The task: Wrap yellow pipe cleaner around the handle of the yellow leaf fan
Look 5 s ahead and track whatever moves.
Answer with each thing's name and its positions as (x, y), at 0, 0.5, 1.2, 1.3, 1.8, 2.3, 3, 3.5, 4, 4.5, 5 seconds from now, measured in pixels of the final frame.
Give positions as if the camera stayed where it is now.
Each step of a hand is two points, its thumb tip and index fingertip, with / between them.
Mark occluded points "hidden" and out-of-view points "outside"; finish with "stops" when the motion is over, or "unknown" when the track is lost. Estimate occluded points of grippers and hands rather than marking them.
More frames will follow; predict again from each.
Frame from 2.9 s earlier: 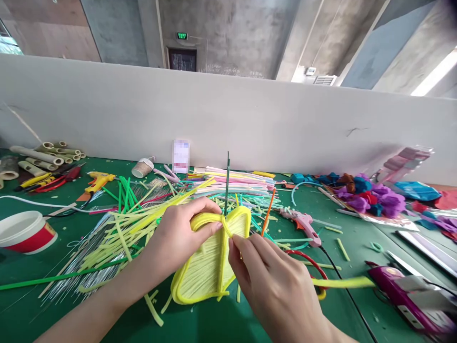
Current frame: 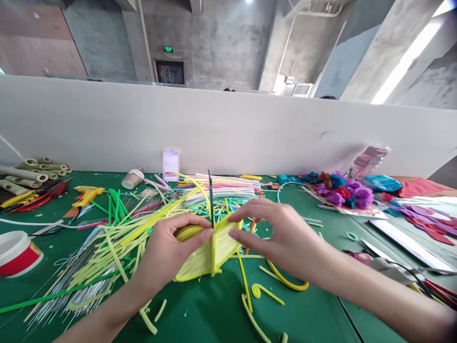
yellow leaf fan with green stem: (211, 250) (217, 235) (222, 235) (222, 235) (230, 238) (230, 234) (227, 231) (225, 229) stops
long yellow pipe cleaner: (200, 189) (168, 154) (127, 231) (129, 264) (124, 224) (220, 116) (304, 179) (270, 170) (336, 161) (339, 210) (277, 114)
left hand: (213, 229)/(210, 229) (225, 232)/(226, 230) (233, 231)/(218, 226) (234, 230)/(220, 226) (232, 229)/(225, 219) (224, 224)/(227, 222) (223, 215)/(222, 215) (225, 213)/(220, 211) (224, 209)/(218, 206) (226, 209)/(220, 208) (219, 207)/(217, 209)
right hand: (235, 226)/(232, 223) (232, 229)/(227, 228) (242, 234)/(235, 231) (242, 235)/(236, 230) (244, 231)/(239, 227) (236, 217)/(232, 217) (234, 223)/(235, 224) (227, 216)/(227, 213) (225, 208)/(221, 211) (227, 205)/(221, 206) (226, 204)/(223, 208)

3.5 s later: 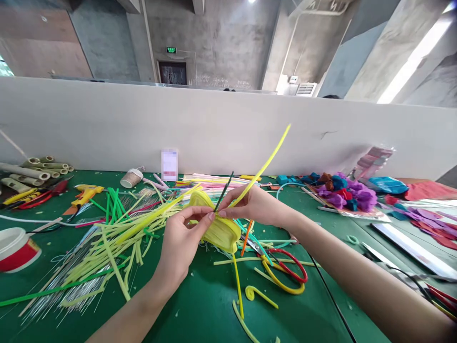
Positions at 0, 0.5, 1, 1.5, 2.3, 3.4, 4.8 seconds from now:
yellow leaf fan with green stem: (216, 229) (215, 227) (216, 226) (218, 226) (211, 229) (212, 221) (220, 223)
long yellow pipe cleaner: (263, 170) (330, 160) (333, 211) (270, 112) (202, 132) (263, 184) (283, 191)
left hand: (217, 212)/(213, 210) (216, 208)/(211, 206) (218, 209)/(213, 208) (212, 206)/(210, 208) (199, 207)/(198, 210) (220, 225)/(214, 198) (227, 204)/(222, 198)
right hand: (219, 215)/(220, 213) (217, 207)/(214, 211) (219, 205)/(214, 205) (220, 203)/(216, 208) (214, 207)/(207, 208) (220, 202)/(217, 203) (234, 203)/(228, 205)

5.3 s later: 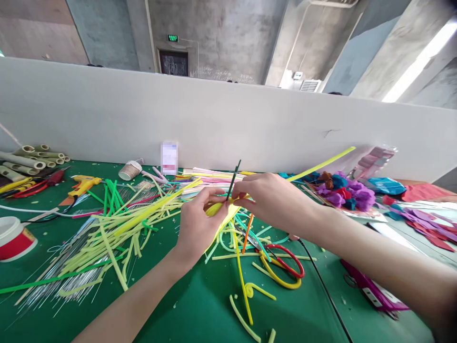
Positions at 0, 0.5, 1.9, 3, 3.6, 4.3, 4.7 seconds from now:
yellow leaf fan with green stem: (224, 213) (228, 213) (200, 265) (209, 273) (204, 249) stops
long yellow pipe cleaner: (300, 175) (264, 151) (231, 186) (256, 185) (278, 191) (271, 191) (268, 189)
left hand: (229, 204)/(227, 195) (229, 209)/(229, 198) (204, 236)/(201, 210) (227, 291)/(219, 248) (204, 261)/(213, 253) (212, 262)/(208, 243) (211, 251)/(213, 247)
right hand: (239, 197)/(235, 201) (236, 194)/(230, 198) (205, 237)/(201, 235) (220, 226)/(215, 232) (232, 238)/(223, 241) (227, 243)/(221, 248) (222, 246)/(220, 250)

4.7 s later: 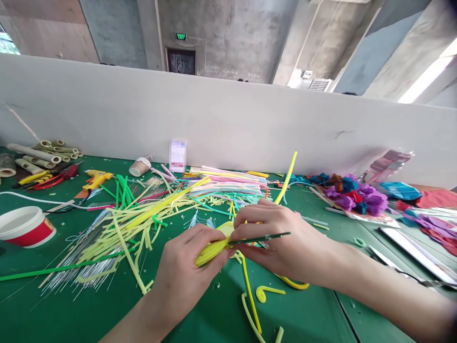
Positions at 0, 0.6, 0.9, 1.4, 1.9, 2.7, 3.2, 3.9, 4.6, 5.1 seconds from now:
yellow leaf fan with green stem: (218, 244) (216, 235) (214, 246) (217, 240) (200, 233) (193, 233) (193, 231) (189, 224) (186, 242) (191, 241)
long yellow pipe cleaner: (284, 189) (263, 173) (254, 179) (260, 177) (262, 176) (271, 230) (271, 190) (221, 204) (252, 235) (256, 233)
left hand: (225, 247)/(227, 243) (221, 229)/(220, 229) (212, 236)/(214, 219) (215, 220)/(206, 204) (212, 226)/(212, 214) (198, 207)/(197, 206) (203, 213)/(202, 213) (186, 201)/(180, 191) (186, 213)/(183, 209) (190, 205)/(189, 207)
right hand: (237, 242)/(234, 246) (228, 224)/(222, 227) (216, 229)/(218, 225) (223, 207)/(216, 207) (215, 211)/(212, 212) (211, 224)/(204, 226) (216, 209)/(211, 214) (195, 207)/(191, 208) (190, 218)/(187, 222) (204, 224)/(195, 221)

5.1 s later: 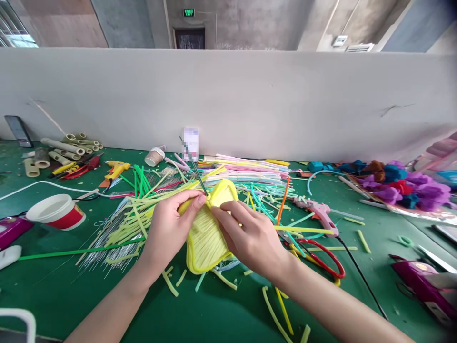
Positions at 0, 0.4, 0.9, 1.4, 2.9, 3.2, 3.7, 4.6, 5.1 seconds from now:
yellow leaf fan with green stem: (211, 233) (216, 236) (222, 238) (229, 239) (248, 248) (247, 244) (238, 273) (247, 245) (219, 242)
long yellow pipe cleaner: (286, 229) (305, 206) (310, 162) (305, 138) (254, 217) (260, 219) (285, 270) (445, 213) (316, 69)
left hand: (209, 196)/(207, 198) (217, 200)/(216, 202) (220, 207)/(221, 208) (231, 215)/(233, 216) (244, 230)/(253, 235) (230, 219)/(233, 204) (227, 266)/(227, 232) (245, 205)/(245, 204) (230, 195)/(227, 205)
right hand: (224, 217)/(214, 213) (232, 207)/(227, 211) (240, 194)/(234, 200) (238, 200)/(235, 198) (254, 225)/(254, 222) (264, 224)/(259, 224) (248, 265)/(242, 268) (273, 172)/(256, 183) (359, 51)/(340, 67)

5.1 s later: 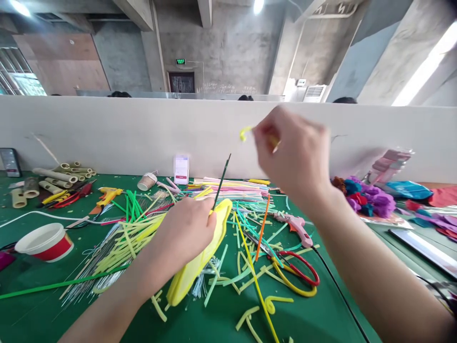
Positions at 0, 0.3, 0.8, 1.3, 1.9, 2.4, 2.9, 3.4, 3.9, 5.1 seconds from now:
yellow leaf fan with green stem: (201, 252) (191, 222) (206, 186) (223, 215) (227, 230) (231, 227) (219, 244) (217, 244) (216, 234) (226, 238)
long yellow pipe cleaner: (250, 131) (264, 164) hidden hidden hidden hidden hidden hidden hidden hidden
left hand: (209, 211)/(208, 220) (184, 198)/(180, 198) (194, 203)/(203, 190) (200, 231)/(208, 220) (220, 241)/(225, 236) (222, 243)/(230, 237) (222, 246)/(229, 242) (220, 243)/(227, 243) (214, 233)/(192, 208) (223, 224)/(222, 221)
right hand: (267, 126)/(262, 132) (229, 151)/(227, 150) (232, 183)/(216, 198) (233, 224)/(233, 207) (231, 243)/(234, 230) (238, 239)/(235, 232) (236, 242)/(234, 238) (232, 244)/(229, 237) (231, 239)/(234, 229) (238, 229)/(237, 240)

